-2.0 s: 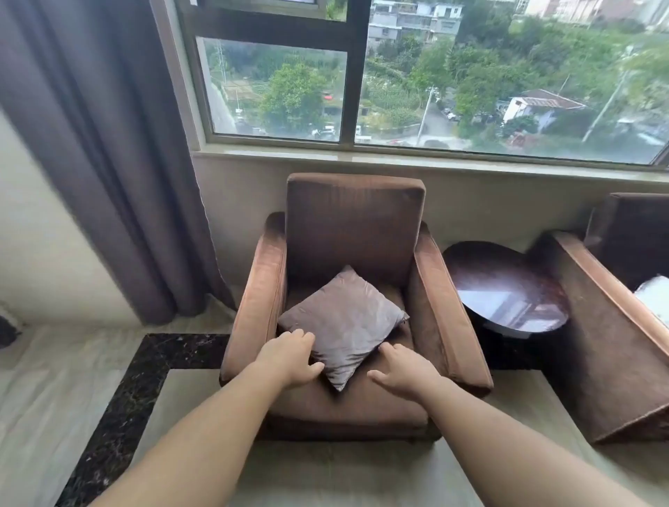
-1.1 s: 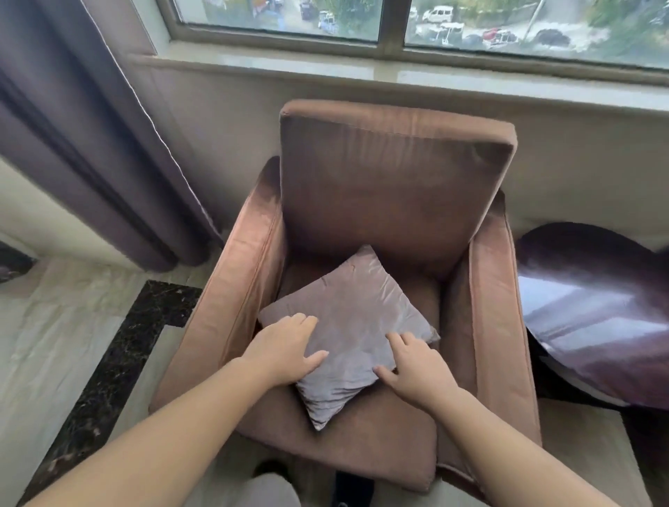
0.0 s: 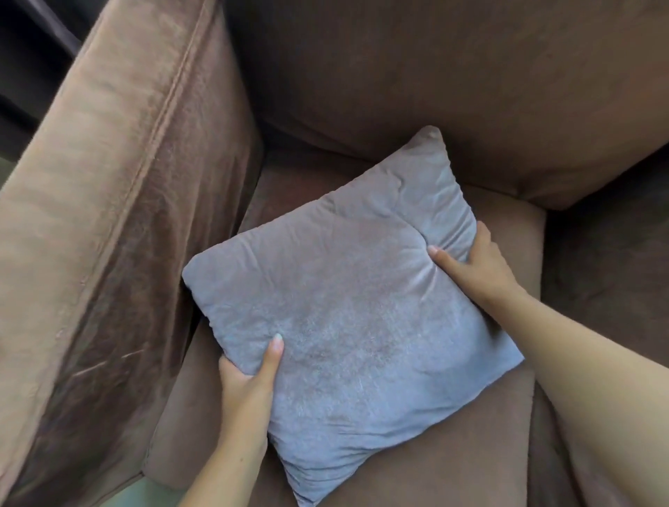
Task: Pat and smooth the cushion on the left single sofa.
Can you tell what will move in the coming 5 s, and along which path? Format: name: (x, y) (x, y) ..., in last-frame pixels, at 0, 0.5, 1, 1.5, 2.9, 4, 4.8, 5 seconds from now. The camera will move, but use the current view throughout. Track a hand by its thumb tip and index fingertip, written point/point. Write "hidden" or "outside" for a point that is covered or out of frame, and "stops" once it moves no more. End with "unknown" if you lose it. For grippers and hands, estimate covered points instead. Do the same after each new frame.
wrinkled grey velvet cushion: (352, 319) (361, 317) (384, 303) (475, 127) (384, 158) (403, 165) (451, 143) (437, 159)
left hand: (286, 339)/(264, 329) (296, 329)/(255, 323) (300, 281)/(252, 269) (350, 132)/(279, 89) (258, 265)/(244, 247) (266, 269)/(263, 274) (364, 188)/(320, 154) (365, 237)/(315, 213)
right hand: (427, 249)/(469, 224) (432, 243)/(468, 249) (501, 249)/(538, 260) (598, 200)/(619, 204) (292, 69)/(322, 15) outside (384, 143)/(364, 101) (389, 107)/(370, 56)

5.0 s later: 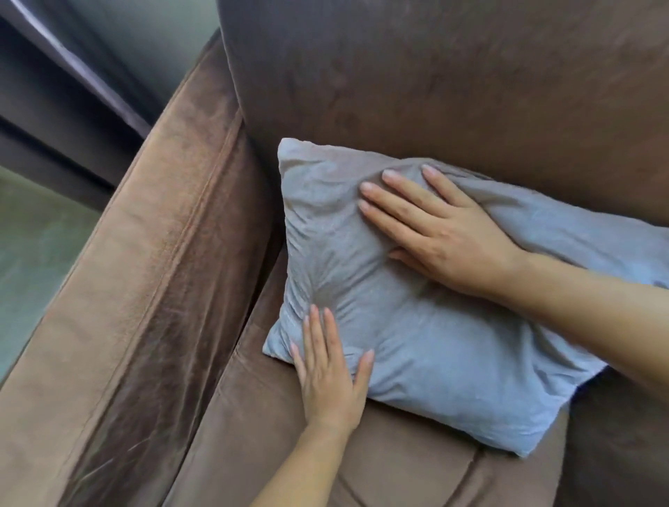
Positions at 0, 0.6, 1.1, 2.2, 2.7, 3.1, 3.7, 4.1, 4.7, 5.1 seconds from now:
wrinkled grey velvet cushion: (437, 298) (431, 290) (436, 285) (437, 298) (402, 304) (412, 295) (451, 298) (487, 304) (461, 289) (451, 279)
left hand: (365, 348)/(321, 312) (384, 357)/(317, 323) (452, 394)/(387, 342) (452, 405)/(391, 336) (258, 360)/(259, 337) (271, 361)/(273, 365) (317, 373)/(302, 369) (634, 292)/(616, 291) outside outside
right hand: (393, 236)/(374, 191) (346, 236)/(332, 208) (446, 313)/(419, 286) (505, 274)/(494, 229) (266, 174)/(289, 149) (287, 112)/(300, 116) (392, 175)/(381, 161) (594, 432)/(613, 417) (520, 447)/(520, 452) (515, 454)/(520, 460)

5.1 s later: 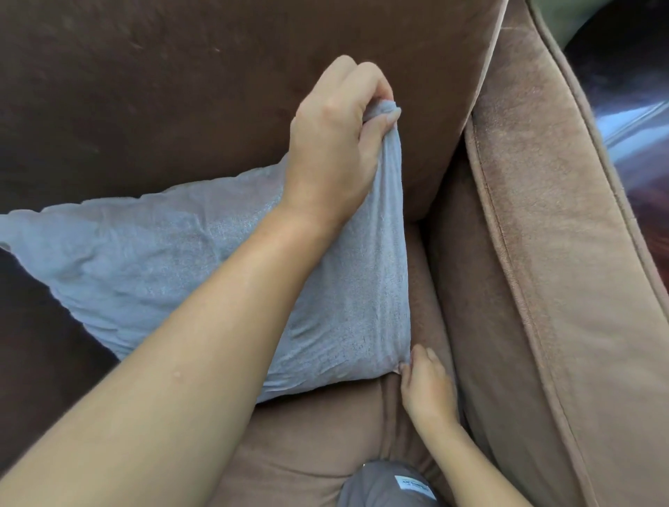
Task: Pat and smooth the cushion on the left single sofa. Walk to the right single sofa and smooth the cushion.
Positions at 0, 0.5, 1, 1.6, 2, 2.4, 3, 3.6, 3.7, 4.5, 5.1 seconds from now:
wrinkled grey velvet cushion: (235, 272) (239, 289) (236, 297) (221, 287) (232, 281) (214, 337) (214, 337) (214, 337) (214, 337) hidden hidden
left hand: (379, 111)/(370, 116) (294, 228)/(276, 184) (77, 225)/(66, 234) (112, 248)/(78, 216) (156, 283)/(120, 227) (133, 311)/(89, 250) unknown
right hand: (406, 362)/(412, 363) (406, 226)/(396, 214) (363, 147)/(372, 169) (316, 176)/(327, 135) (282, 239)/(296, 151) (264, 269)/(285, 160) unknown

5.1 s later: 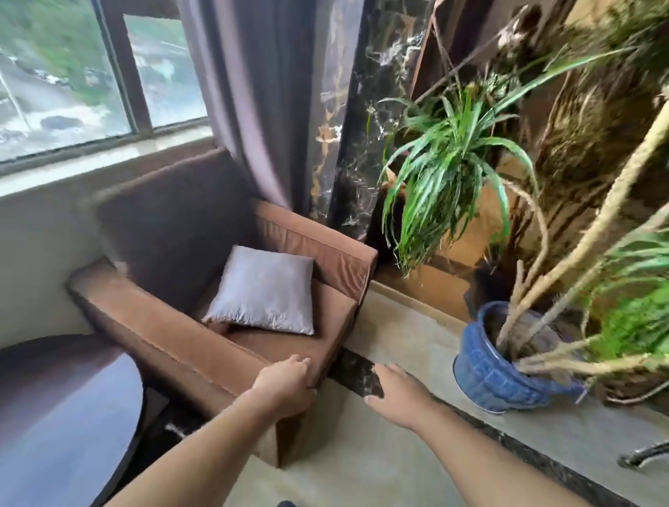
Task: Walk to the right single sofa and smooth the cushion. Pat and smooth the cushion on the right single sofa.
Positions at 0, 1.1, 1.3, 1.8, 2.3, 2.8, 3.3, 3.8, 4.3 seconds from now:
shiny silver-grey zippered cushion: (266, 291) (266, 291) (266, 291) (268, 290) (273, 293) (254, 280) (234, 251) (236, 247) (232, 253)
left hand: (313, 389)/(305, 373) (305, 280)/(289, 285) (299, 273)/(284, 278) (269, 297)/(246, 309) (261, 297)/(252, 306) (237, 276)/(222, 283) (226, 259)/(211, 260) (217, 247)/(197, 235) (228, 238)/(197, 228)
right hand: (366, 395)/(376, 380) (326, 263)/(321, 259) (320, 259)/(317, 256) (287, 259)/(285, 250) (270, 260)/(273, 262) (270, 250)/(270, 248) (265, 241)/(265, 234) (249, 226)/(245, 204) (239, 230)/(228, 209)

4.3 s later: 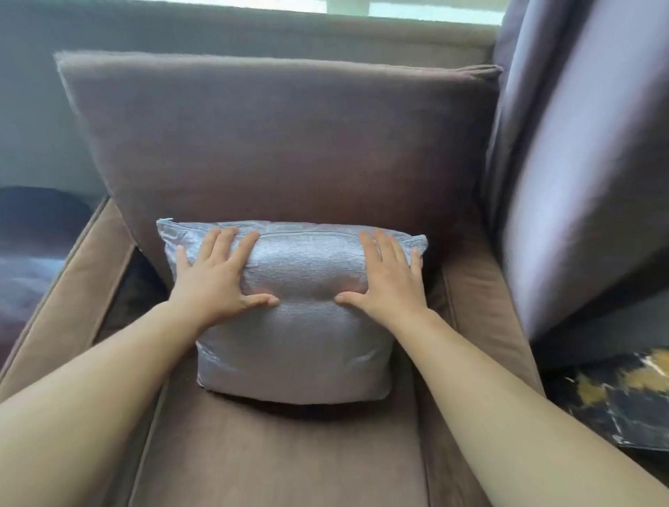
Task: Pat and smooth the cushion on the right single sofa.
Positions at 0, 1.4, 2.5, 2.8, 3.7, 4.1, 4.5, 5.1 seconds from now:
shiny silver-grey zippered cushion: (296, 312) (282, 301) (262, 299) (263, 300) (279, 296) (287, 298) (276, 305) (298, 304)
left hand: (280, 294)/(254, 228) (233, 254)/(205, 241) (206, 306)/(163, 279) (234, 356)/(199, 333) (240, 374)/(223, 368) (236, 378)/(213, 368) (270, 375)/(251, 369) (409, 312)/(414, 304)
right hand: (333, 292)/(365, 228) (352, 286)/(382, 233) (231, 311)/(189, 272) (194, 315)/(184, 306) (219, 313)/(200, 266) (211, 294)/(188, 276) (297, 311)/(307, 248) (360, 329)/(402, 310)

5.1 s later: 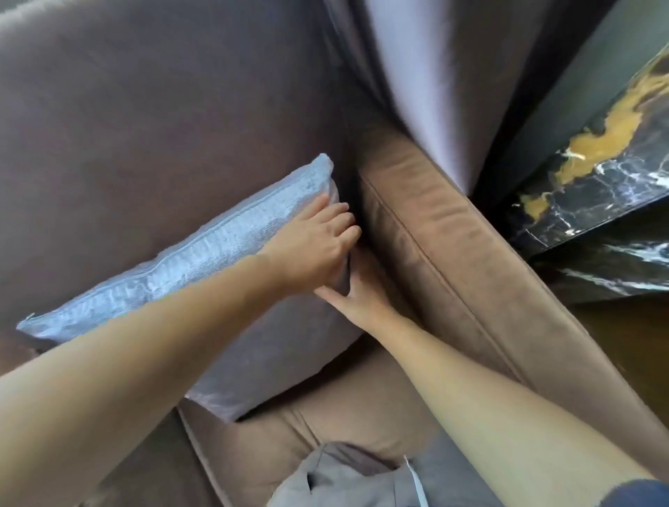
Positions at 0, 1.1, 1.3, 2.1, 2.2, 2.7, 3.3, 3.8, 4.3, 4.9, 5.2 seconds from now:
shiny silver-grey zippered cushion: (235, 303) (242, 299) (241, 306) (227, 323) (224, 323) (216, 319) (196, 320) (196, 329) (189, 324) (204, 320) (206, 325)
left hand: (343, 245)/(347, 231) (302, 277)/(313, 218) (234, 295)/(203, 238) (59, 328)/(61, 325) (62, 324)/(63, 330) (33, 318)/(44, 337) (169, 382)/(170, 365) (220, 411)/(212, 400) (222, 421)/(216, 430) (224, 422)/(222, 425) (228, 426)/(218, 425)
right hand: (312, 285)/(343, 240) (345, 314)/(366, 262) (315, 259)/(338, 201) (319, 168)/(312, 170) (321, 169)/(317, 173) (328, 166)/(328, 171) (84, 326)/(79, 286) (37, 320)/(68, 314) (37, 310)/(68, 307) (46, 299)/(75, 298) (60, 320)/(74, 300)

